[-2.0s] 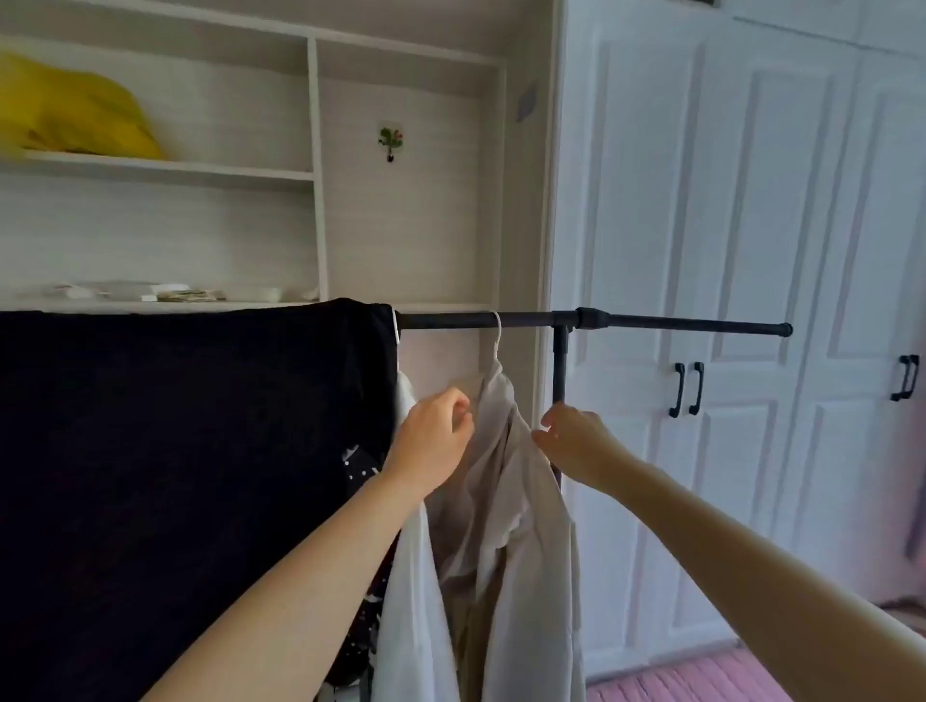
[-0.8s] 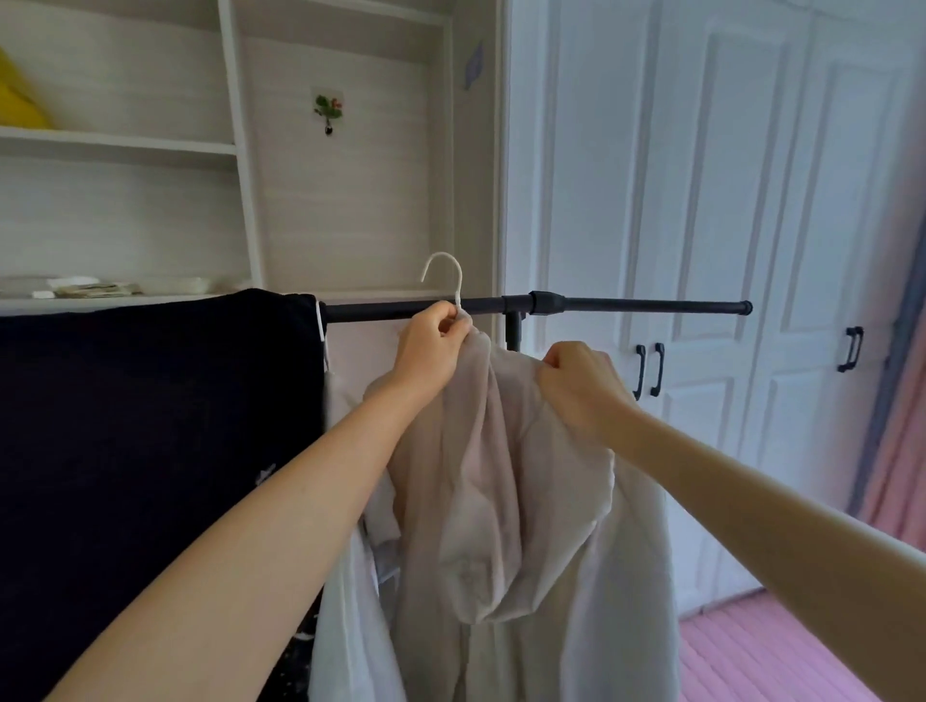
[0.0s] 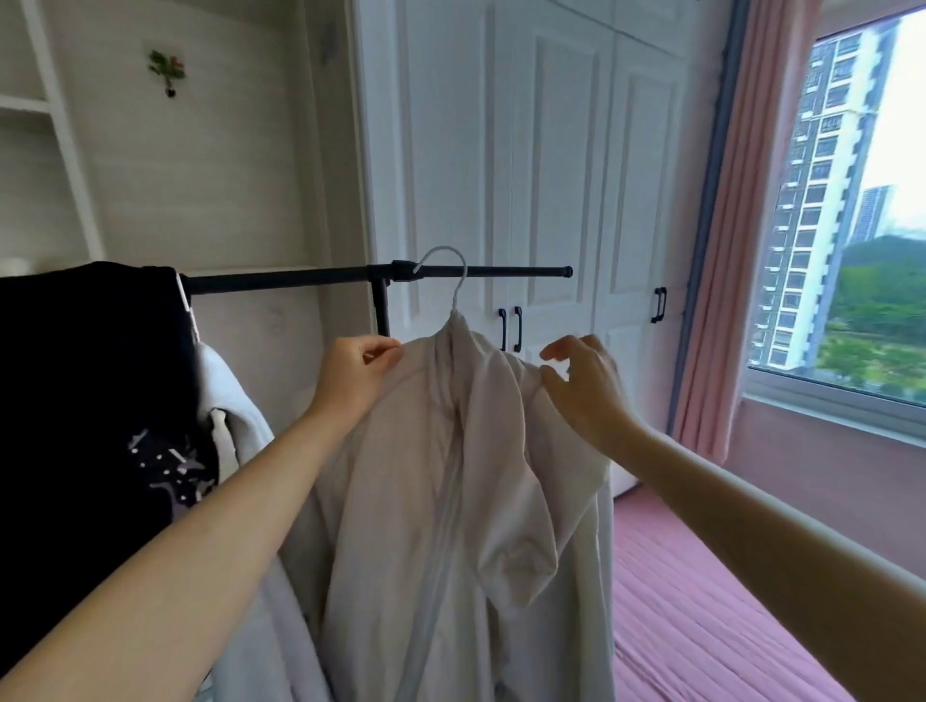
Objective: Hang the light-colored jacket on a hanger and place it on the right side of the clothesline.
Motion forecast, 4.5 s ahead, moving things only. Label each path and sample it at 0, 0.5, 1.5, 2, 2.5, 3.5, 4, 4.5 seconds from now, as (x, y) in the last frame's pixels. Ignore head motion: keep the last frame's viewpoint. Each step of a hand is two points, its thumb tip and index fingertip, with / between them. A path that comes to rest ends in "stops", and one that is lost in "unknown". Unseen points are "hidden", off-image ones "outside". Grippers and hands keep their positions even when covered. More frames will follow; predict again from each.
light beige hooded jacket on hanger: (456, 528) (480, 534) (510, 519) (518, 522) (531, 542) (556, 536) (601, 522) (586, 453)
left hand: (399, 349)/(402, 346) (431, 356)/(435, 354) (412, 360)/(410, 351) (440, 361)/(444, 353) (483, 373)/(494, 367) (442, 373)/(449, 375) (460, 384)/(469, 378) (504, 364)/(495, 337)
right hand: (545, 364)/(545, 357) (582, 449)/(580, 438) (638, 369)/(643, 388) (597, 385)/(632, 342) (568, 384)/(565, 392) (652, 425)/(666, 429) (652, 382)/(665, 402) (626, 347)/(628, 366)

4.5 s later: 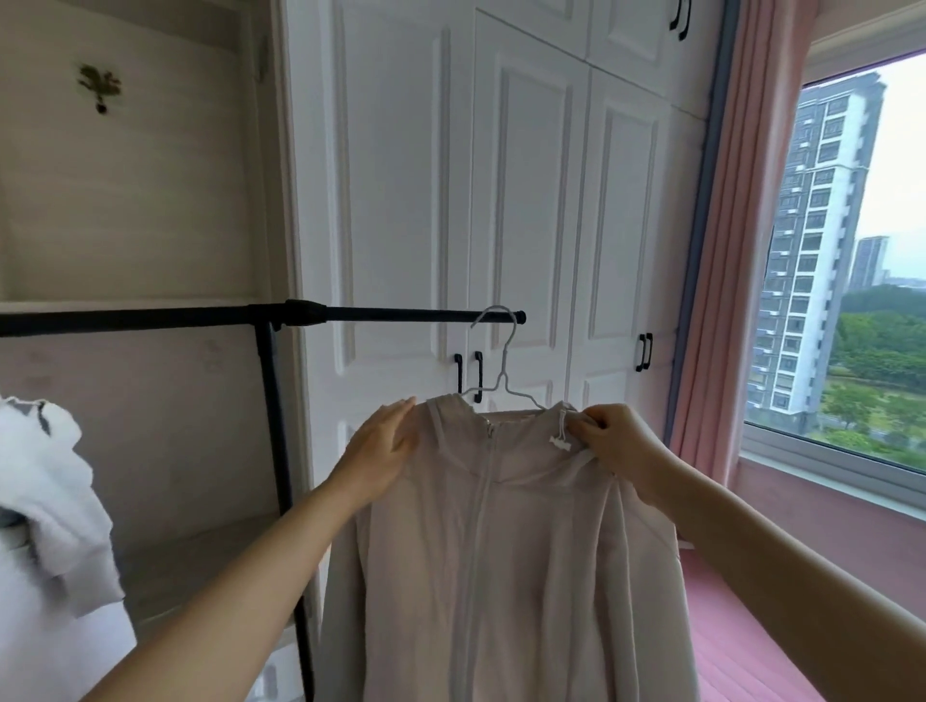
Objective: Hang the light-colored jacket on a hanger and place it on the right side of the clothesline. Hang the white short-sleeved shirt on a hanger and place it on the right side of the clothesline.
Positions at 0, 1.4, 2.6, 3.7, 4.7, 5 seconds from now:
light beige hooded jacket on hanger: (499, 572) (440, 509) (385, 634) stops
white shirt on hanger: (51, 579) (51, 579) (46, 670) (139, 619) (136, 594) (136, 629)
left hand: (417, 433)/(413, 397) (383, 412)/(387, 387) outside (73, 520)/(89, 479) (72, 448)/(78, 423) (70, 497)/(86, 480)
right hand: (567, 420)/(570, 444) (497, 394)/(493, 411) (37, 461)/(51, 480) (65, 448)/(98, 438) (76, 397)/(102, 390) (79, 439)/(118, 429)

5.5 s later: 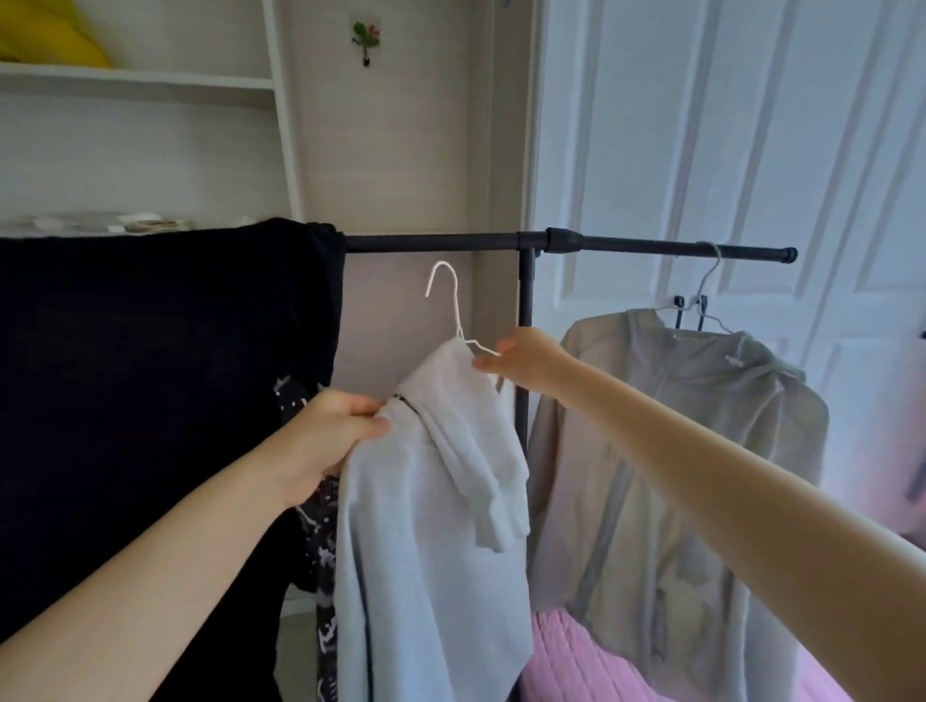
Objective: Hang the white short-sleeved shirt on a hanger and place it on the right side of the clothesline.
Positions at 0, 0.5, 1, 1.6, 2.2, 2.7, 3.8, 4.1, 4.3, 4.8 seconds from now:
white shirt on hanger: (437, 543) (416, 614) (396, 663) (413, 612) (428, 608) (457, 601) (774, 541) (735, 461) (702, 434) (658, 439)
left hand: (386, 425)/(405, 417) (359, 465)/(380, 460) (364, 490)/(381, 492) (295, 409)/(317, 412) (329, 387)/(350, 389) (345, 373)/(355, 367) (642, 345)/(643, 343) (623, 299)/(626, 301) (600, 292)/(605, 295) (571, 316)/(575, 323)
right hand: (473, 359)/(497, 377) (478, 485)/(484, 466) (398, 327)/(415, 344) (560, 368)/(593, 366) (568, 405)/(570, 426) (607, 411)/(620, 425) (923, 384)/(910, 411) (848, 323)/(851, 352) (782, 312)/(804, 333) (721, 346)/(730, 361)

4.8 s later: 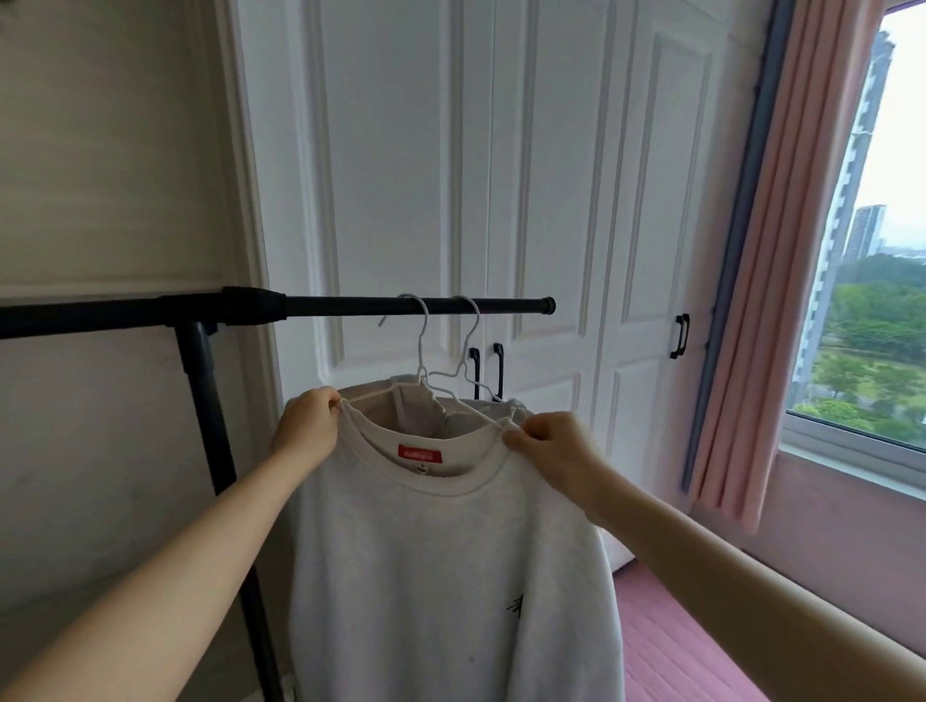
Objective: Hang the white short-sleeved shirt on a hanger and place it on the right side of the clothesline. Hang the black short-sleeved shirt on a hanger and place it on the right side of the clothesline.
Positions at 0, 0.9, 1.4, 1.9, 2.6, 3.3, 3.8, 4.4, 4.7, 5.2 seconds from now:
white shirt on hanger: (451, 572) (450, 593) (455, 541) stops
left hand: (331, 400)/(340, 407) (308, 476)/(319, 461) outside unknown
right hand: (507, 430)/(518, 452) (508, 522)/(498, 503) outside outside outside outside outside outside outside (554, 557)/(544, 579)

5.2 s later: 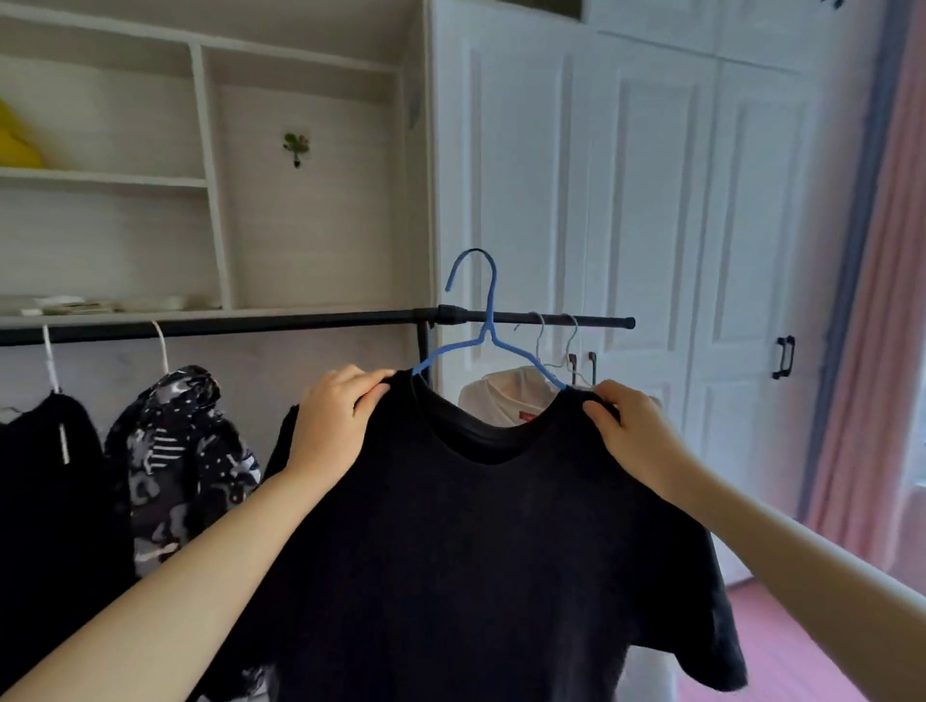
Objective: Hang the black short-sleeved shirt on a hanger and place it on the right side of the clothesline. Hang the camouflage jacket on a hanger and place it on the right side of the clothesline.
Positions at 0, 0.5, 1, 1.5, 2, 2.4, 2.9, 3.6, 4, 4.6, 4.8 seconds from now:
black T-shirt on blue hanger: (470, 564) (584, 516) (567, 465) (553, 458) (546, 480) (536, 509) (422, 521) stops
camouflage jacket on hanger: (181, 485) (181, 485) (181, 485) (181, 485) (181, 485) (181, 485) (181, 485) (140, 532) (129, 514) (137, 487) (157, 493)
left hand: (382, 384)/(392, 368) (471, 387)/(480, 384) (485, 377)/(487, 377) (485, 364)/(482, 360) (480, 406)/(478, 373) (467, 431)/(470, 404) (302, 441)/(316, 423) (125, 402)/(127, 390) (160, 397)/(175, 390) (167, 364)/(186, 358) (184, 369)/(203, 355)
right hand: (588, 401)/(584, 412) (672, 389)/(667, 399) (618, 373)/(618, 385) (596, 368)/(596, 380) (581, 402)/(578, 408) (568, 418)/(562, 416) (451, 474)/(451, 481) (225, 440)/(228, 450) (180, 456)/(205, 450) (235, 383)/(231, 392) (267, 391)/(256, 391)

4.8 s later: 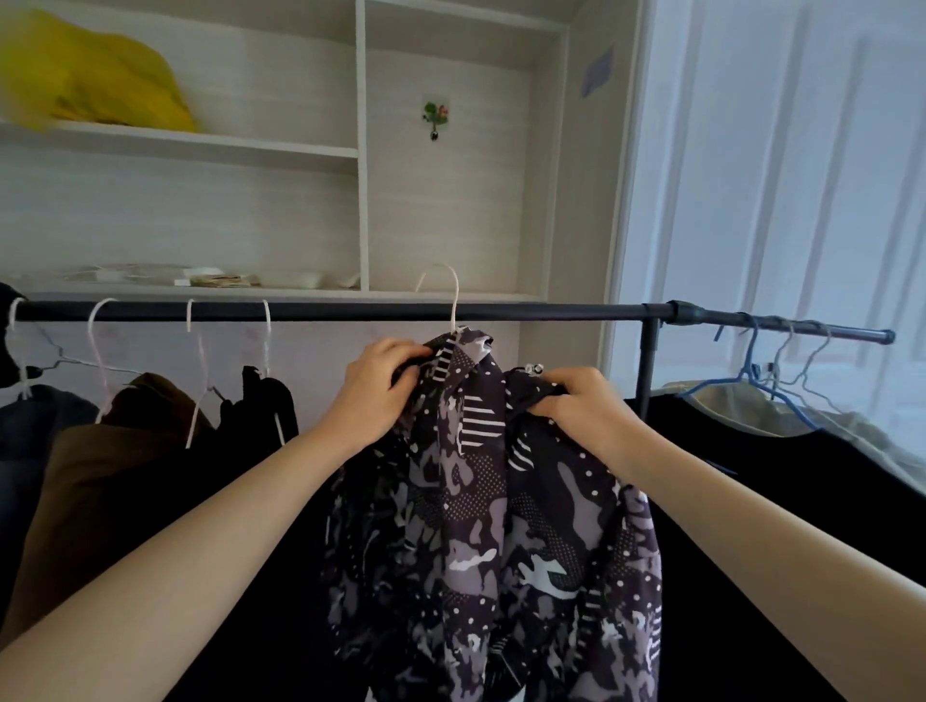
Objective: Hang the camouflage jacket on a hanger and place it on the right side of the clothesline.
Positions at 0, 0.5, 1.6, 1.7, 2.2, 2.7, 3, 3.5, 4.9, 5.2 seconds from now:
camouflage jacket on hanger: (492, 536) (571, 606) (628, 700) outside (649, 680) (661, 660) (708, 653) (665, 635) (780, 675) (791, 659)
left hand: (416, 363)/(430, 346) (543, 426)/(543, 427) (661, 529)/(654, 521) (663, 519)/(660, 516) (639, 473)/(641, 474) (629, 432)/(611, 456) (589, 442)/(568, 478) (583, 427)/(593, 436) (676, 478)/(668, 485) (698, 556)/(677, 547)
right hand: (531, 398)/(512, 396) (681, 491)/(656, 470) (829, 388)/(794, 376) (806, 396)/(773, 389) (689, 463)/(676, 467) (753, 446)/(757, 490) (800, 436)/(801, 478) (838, 513)/(865, 538) outside outside

